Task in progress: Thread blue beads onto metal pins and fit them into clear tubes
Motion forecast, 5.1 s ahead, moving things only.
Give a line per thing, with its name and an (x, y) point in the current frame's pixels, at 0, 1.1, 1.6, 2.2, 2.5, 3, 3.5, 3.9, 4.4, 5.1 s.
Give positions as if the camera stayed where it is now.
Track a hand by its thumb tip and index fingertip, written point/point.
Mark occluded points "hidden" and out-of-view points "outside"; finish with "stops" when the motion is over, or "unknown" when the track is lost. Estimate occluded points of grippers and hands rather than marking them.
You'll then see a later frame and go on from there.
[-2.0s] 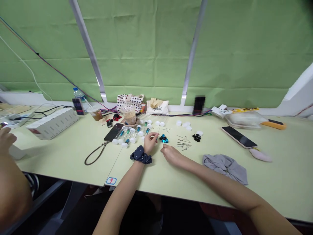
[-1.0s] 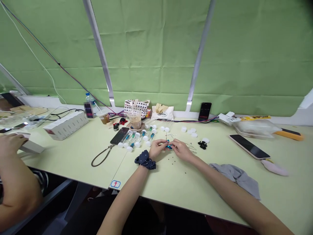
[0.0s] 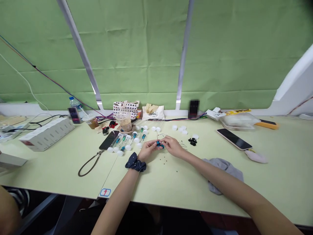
gray cloth: (225, 174) (228, 190) (236, 188) stops
left hand: (157, 144)/(161, 141) (159, 144)/(158, 141) (157, 145)/(157, 142) (159, 146)/(158, 143) stops

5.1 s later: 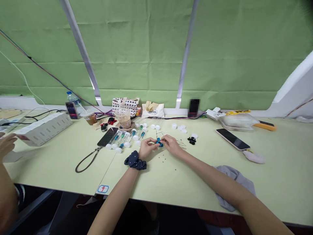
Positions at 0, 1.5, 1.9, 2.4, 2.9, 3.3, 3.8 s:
right hand: (162, 141)/(161, 143) (166, 141)/(162, 143) (165, 140)/(166, 140) (164, 140)/(167, 139) (165, 140)/(166, 141) stops

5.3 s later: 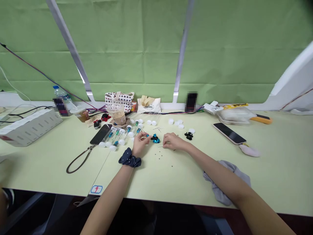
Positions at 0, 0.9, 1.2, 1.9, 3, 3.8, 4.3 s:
metal pin with blue beads: (147, 136) (149, 136) (153, 137) (157, 140) stops
left hand: (151, 137)/(148, 136) (149, 136)/(149, 133) (152, 140)/(151, 136) (155, 143)/(155, 140) (154, 142)/(154, 139) (153, 141)/(153, 139) (155, 144)/(154, 141)
right hand: (164, 146)/(164, 147) (184, 133)/(181, 133) (172, 131)/(171, 128) (159, 144)/(160, 141) (160, 138)/(160, 140) (159, 141)/(157, 139) (159, 141)/(157, 139)

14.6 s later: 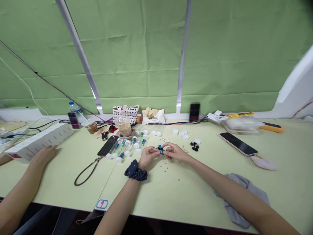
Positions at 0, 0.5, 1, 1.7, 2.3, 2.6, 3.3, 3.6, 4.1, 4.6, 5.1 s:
left hand: (161, 153)/(160, 152) (161, 153)/(160, 152) (160, 153)/(160, 152) (161, 153)/(160, 152) (161, 154)/(161, 153) (161, 154)/(161, 151) (162, 152)/(162, 155) (162, 153)/(162, 155) (163, 154)/(165, 154) (161, 152)/(161, 149) (166, 150)/(166, 152)

